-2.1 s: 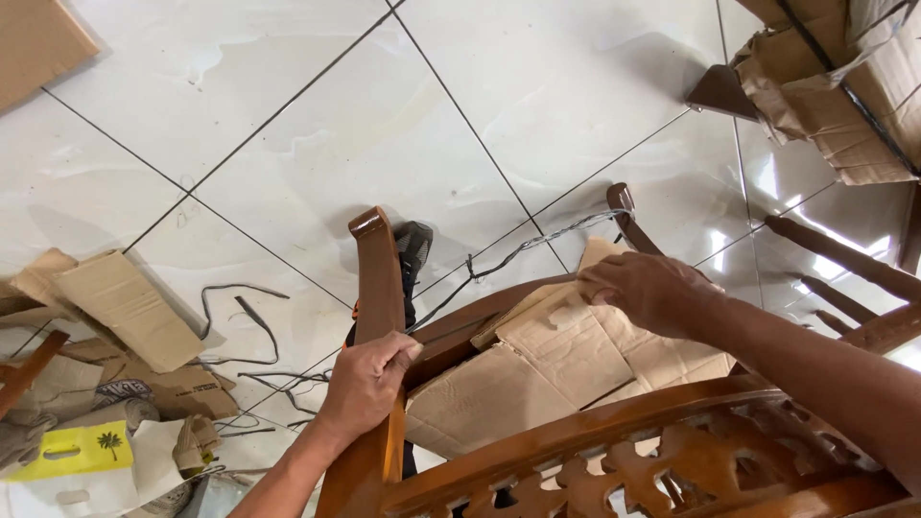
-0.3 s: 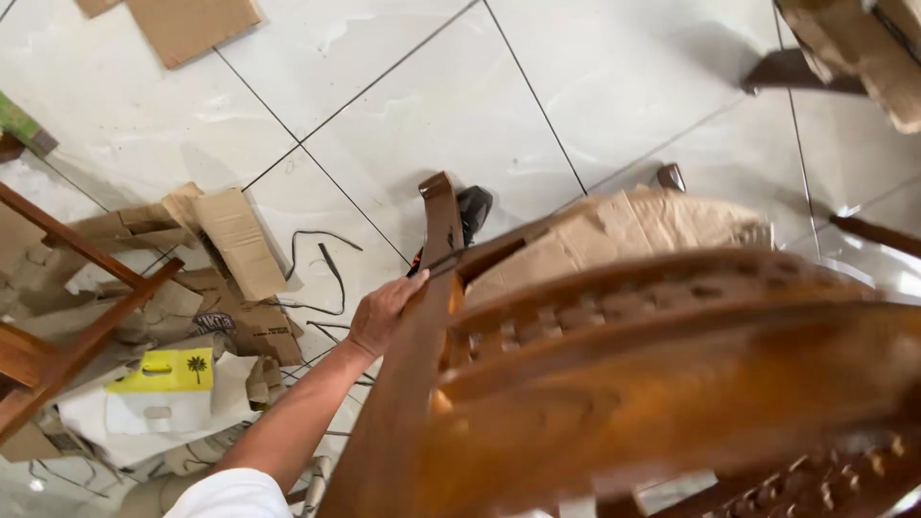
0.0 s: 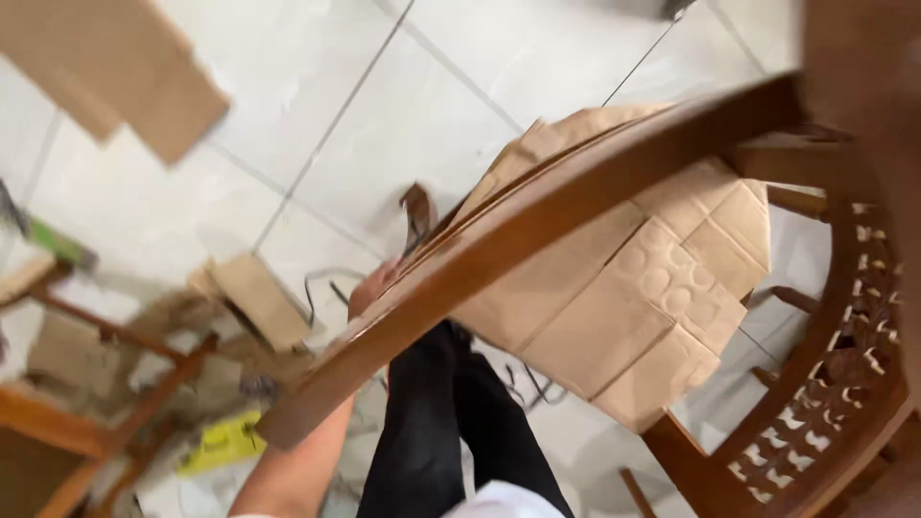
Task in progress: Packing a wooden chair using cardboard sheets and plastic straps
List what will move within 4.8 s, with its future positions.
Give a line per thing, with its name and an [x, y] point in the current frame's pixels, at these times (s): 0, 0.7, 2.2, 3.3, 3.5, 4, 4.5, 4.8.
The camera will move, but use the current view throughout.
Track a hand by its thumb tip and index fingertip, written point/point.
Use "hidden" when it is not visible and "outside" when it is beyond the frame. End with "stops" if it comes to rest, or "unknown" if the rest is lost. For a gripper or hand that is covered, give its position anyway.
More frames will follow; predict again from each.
long black plastic strap: hidden hidden [382, 268] [371, 279] [370, 273] [384, 264] [358, 271] [329, 258]
left hand: [406, 281]/[412, 252] [410, 277]/[405, 252] [400, 293]/[381, 262] [375, 296]/[372, 296] [379, 300]/[374, 302] [375, 261]/[379, 234] [361, 232]/[370, 236] [289, 265]/[303, 281]

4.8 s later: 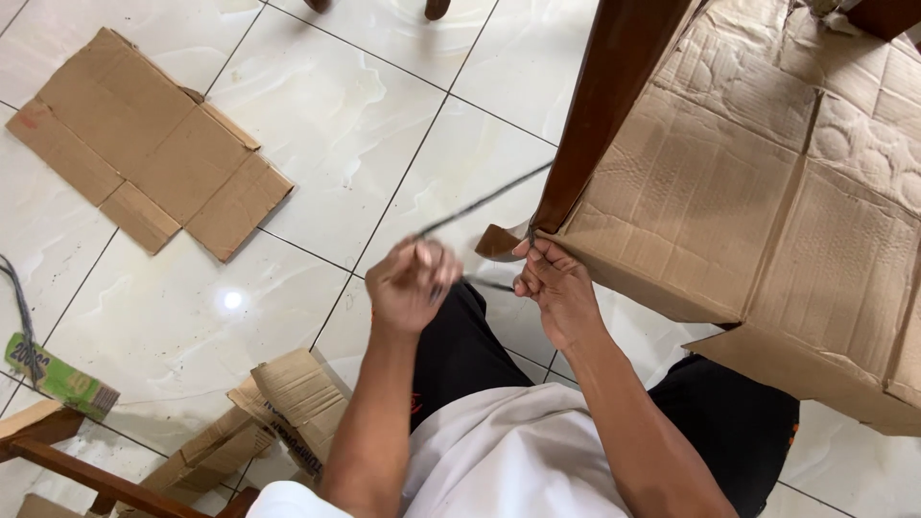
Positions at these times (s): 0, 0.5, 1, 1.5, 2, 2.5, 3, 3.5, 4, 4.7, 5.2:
long black plastic strap: [460, 216] [524, 311] [514, 295] [502, 309] [529, 335] [524, 318] [532, 339] [536, 345] [528, 328] [520, 342] [540, 344]
left hand: [407, 240]/[430, 255] [522, 350]/[525, 365] [512, 213]/[527, 249] [467, 235]/[479, 235] [521, 418]/[526, 419] [521, 275]/[526, 291] [524, 392]/[520, 386] [522, 242]/[525, 245] [532, 394]/[530, 394] [507, 256]/[506, 268] [512, 317]/[523, 318]

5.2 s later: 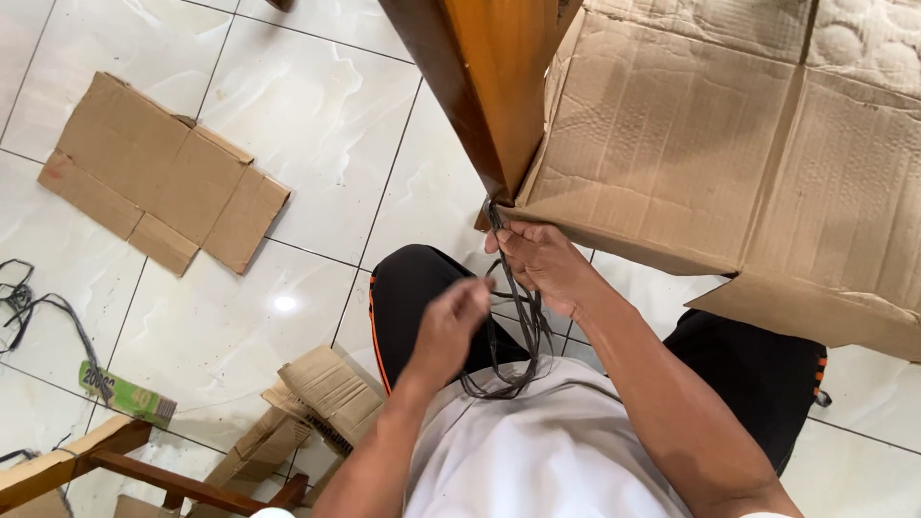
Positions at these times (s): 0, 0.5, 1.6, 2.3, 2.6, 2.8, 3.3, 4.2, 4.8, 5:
long black plastic strap: [515, 324] [512, 330] [520, 323] [539, 326] [540, 320] [525, 319] [520, 321] [524, 322] [520, 321] [513, 317]
left hand: [484, 300]/[500, 298] [488, 289]/[489, 300] [518, 377]/[517, 368] [516, 319]/[514, 323] [527, 323]/[502, 314] [508, 264]/[496, 251] [520, 395]/[516, 393] [406, 241]/[413, 256] [533, 422]/[536, 425] [479, 287]/[479, 292]

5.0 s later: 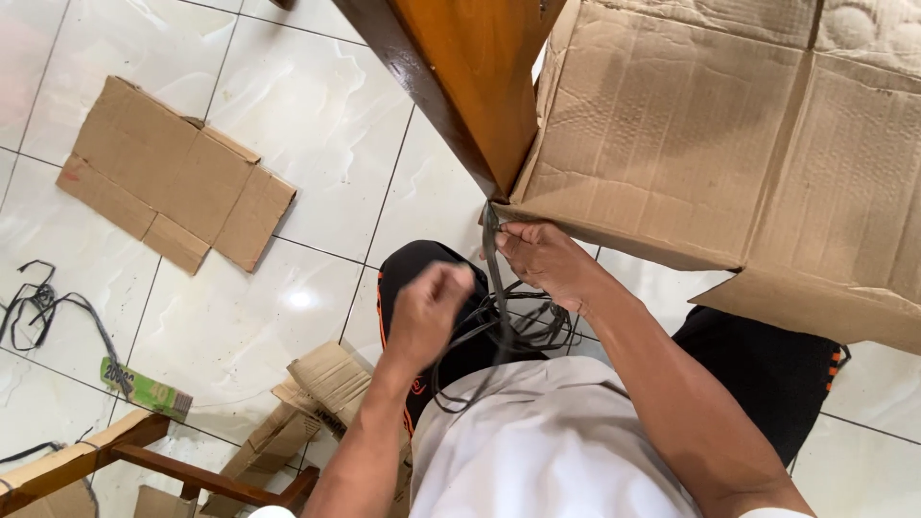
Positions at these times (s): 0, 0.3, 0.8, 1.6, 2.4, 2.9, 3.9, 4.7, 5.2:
long black plastic strap: [511, 317] [511, 322] [522, 315] [505, 311] [523, 304] [539, 321] [536, 309] [526, 313] [552, 309]
left hand: [476, 287]/[477, 291] [492, 230]/[495, 231] [537, 367]/[533, 354] [528, 366]/[528, 366] [525, 364]/[520, 365] [489, 216]/[493, 229] [492, 251]/[489, 273] [487, 223]/[498, 252] [526, 308]/[526, 326]
right hand: [496, 235]/[489, 245] [496, 242]/[497, 255] [497, 235]/[489, 256] [502, 233]/[492, 257] [502, 237]/[484, 255] [502, 235]/[499, 257] [504, 237]/[497, 256] [508, 240]/[501, 262] [552, 257]/[537, 280]

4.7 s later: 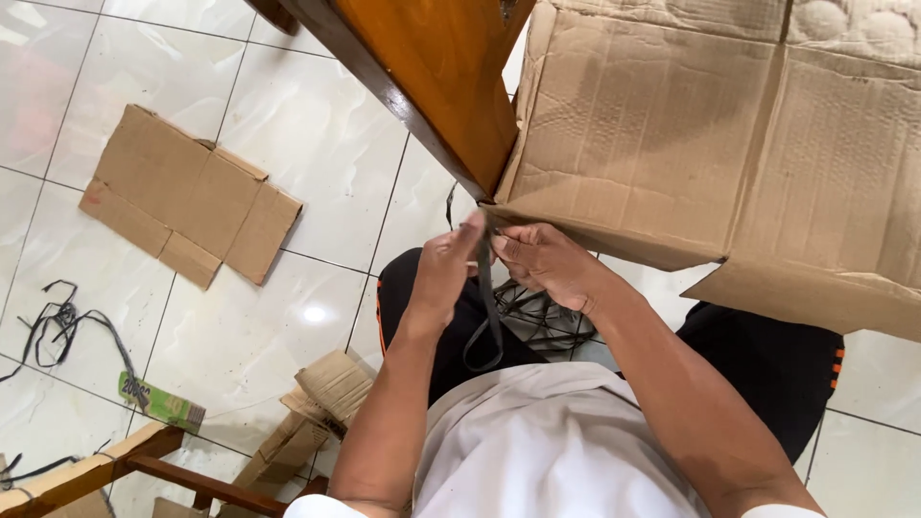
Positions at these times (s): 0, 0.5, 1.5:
long black plastic strap: [518, 309] [541, 303] [656, 311]
left hand: [477, 223]/[490, 252] [515, 303]/[516, 321] [642, 290]/[657, 206]
right hand: [498, 240]/[492, 261] [539, 253]/[526, 277] [911, 422]/[888, 407]

